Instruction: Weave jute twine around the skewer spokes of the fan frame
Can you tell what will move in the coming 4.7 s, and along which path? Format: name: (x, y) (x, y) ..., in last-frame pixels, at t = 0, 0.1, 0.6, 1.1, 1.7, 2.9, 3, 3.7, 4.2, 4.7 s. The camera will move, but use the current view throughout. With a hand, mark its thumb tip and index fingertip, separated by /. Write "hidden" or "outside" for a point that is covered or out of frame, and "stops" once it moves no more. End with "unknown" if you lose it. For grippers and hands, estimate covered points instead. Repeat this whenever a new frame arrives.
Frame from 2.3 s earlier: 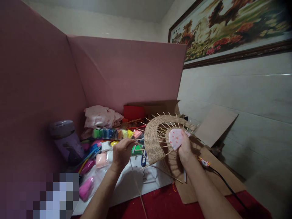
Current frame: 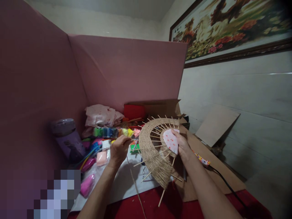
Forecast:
woven fan frame with skewer spokes and pink hub: (161, 140) (161, 141) (159, 144) (159, 146) (160, 151) (160, 153) (160, 153) (160, 157) (160, 158) (160, 160)
jute twine strand: (129, 163) (130, 163) (129, 176) (129, 165) (128, 167) (130, 176) (131, 177) (123, 160) (122, 163) (121, 162)
left hand: (131, 140)/(131, 142) (131, 140)/(131, 141) (133, 141)/(133, 142) (131, 140)/(131, 141) (128, 139)/(128, 140) (130, 142)/(130, 143) (131, 142)/(130, 143) (126, 138)/(125, 139) stops
right hand: (169, 131)/(168, 130) (169, 131)/(168, 131) (167, 132)/(164, 131) (166, 132)/(162, 132) (164, 135)/(159, 136) (162, 136)/(157, 138) (162, 136)/(157, 137) (161, 139)/(157, 141) stops

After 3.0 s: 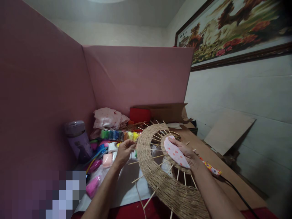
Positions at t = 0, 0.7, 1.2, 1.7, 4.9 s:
woven fan frame with skewer spokes and pink hub: (166, 158) (166, 162) (166, 164) (166, 165) (164, 132)
jute twine strand: (136, 181) (128, 163) (127, 165) (126, 165) (138, 153)
left hand: (136, 145)/(136, 146) (131, 141)/(131, 142) (130, 141)/(132, 142) (130, 142)/(130, 142) (143, 153)/(139, 155)
right hand: (168, 141)/(163, 142) (166, 143)/(162, 146) (166, 145)/(163, 147) (165, 145)/(163, 148) (177, 133)/(175, 134)

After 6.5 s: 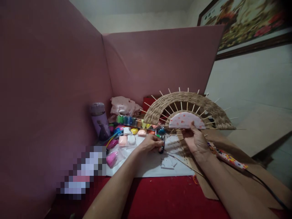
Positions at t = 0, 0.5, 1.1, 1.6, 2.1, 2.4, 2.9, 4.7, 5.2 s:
woven fan frame with skewer spokes and pink hub: (185, 110) (189, 108) (191, 110) (193, 109) (191, 108) (193, 108) (187, 107) stops
jute twine strand: (165, 143) (169, 147) (171, 147) (166, 142) (163, 139) (164, 141) (169, 141) (157, 133) (159, 135)
left hand: (166, 142)/(162, 145) (171, 147)/(165, 151) (174, 151)/(168, 154) (165, 141)/(164, 145) (162, 139)/(162, 141) (159, 139)/(159, 138) (170, 142)/(168, 135) (154, 135)/(151, 133) (157, 137)/(155, 135)
right hand: (190, 120)/(191, 121) (192, 120)/(193, 121) (195, 121)/(198, 121) (198, 121)/(201, 121) (197, 119)/(198, 120) (200, 118)/(201, 119) (197, 118)/(196, 119) (193, 120)/(193, 120) (194, 119)/(195, 120)

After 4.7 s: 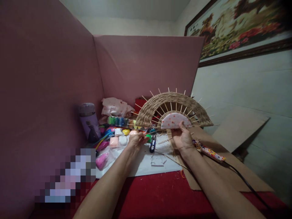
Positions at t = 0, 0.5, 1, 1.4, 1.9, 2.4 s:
woven fan frame with skewer spokes and pink hub: (173, 109) (175, 109) (177, 109) (165, 113) (147, 117) (146, 128)
jute twine strand: (148, 133) (150, 135) (154, 144) (158, 153) (167, 139) (175, 127)
right hand: (180, 120)/(181, 120) (181, 119)/(182, 120) (184, 118)/(184, 119) (168, 125)/(170, 123) unknown

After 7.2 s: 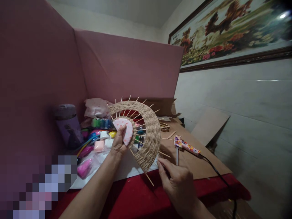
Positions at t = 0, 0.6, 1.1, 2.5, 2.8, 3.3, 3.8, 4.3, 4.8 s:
woven fan frame with skewer spokes and pink hub: hidden (136, 126) (136, 128) (139, 134) stops
jute twine strand: (158, 158) (159, 162) (157, 162) (157, 166) (159, 165) (165, 160) (163, 156) stops
right hand: (161, 163)/(156, 161) (163, 173)/(158, 165) (159, 170)/(155, 166) (159, 168)/(157, 173) (160, 169)/(158, 169) (164, 162)/(163, 162) (166, 160)/(166, 154) (164, 156)/(163, 155) (165, 155)/(164, 155)

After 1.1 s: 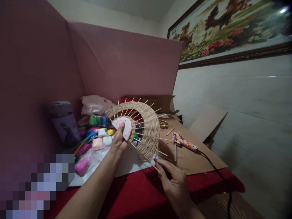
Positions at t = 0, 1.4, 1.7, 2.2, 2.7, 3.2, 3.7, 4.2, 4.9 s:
woven fan frame with skewer spokes and pink hub: (135, 125) (137, 131) stops
jute twine strand: (156, 158) (156, 162) (157, 161) (163, 157) (162, 152) (161, 150) (161, 150) (163, 151) (174, 161)
left hand: (125, 124)/(128, 121) (129, 128)/(124, 126) (148, 138)/(153, 136) (162, 159)/(164, 158) (160, 153)/(162, 157) (159, 152)/(161, 157) (160, 150)/(161, 155) (160, 152)/(162, 155) (162, 151)/(160, 154)
right hand: (158, 166)/(153, 162) (158, 164)/(155, 169) (158, 165)/(156, 165) (162, 158)/(161, 159) (164, 156)/(164, 150) (162, 152)/(162, 152) (163, 152)/(162, 151) (167, 149)/(166, 153) (193, 205)/(192, 213)

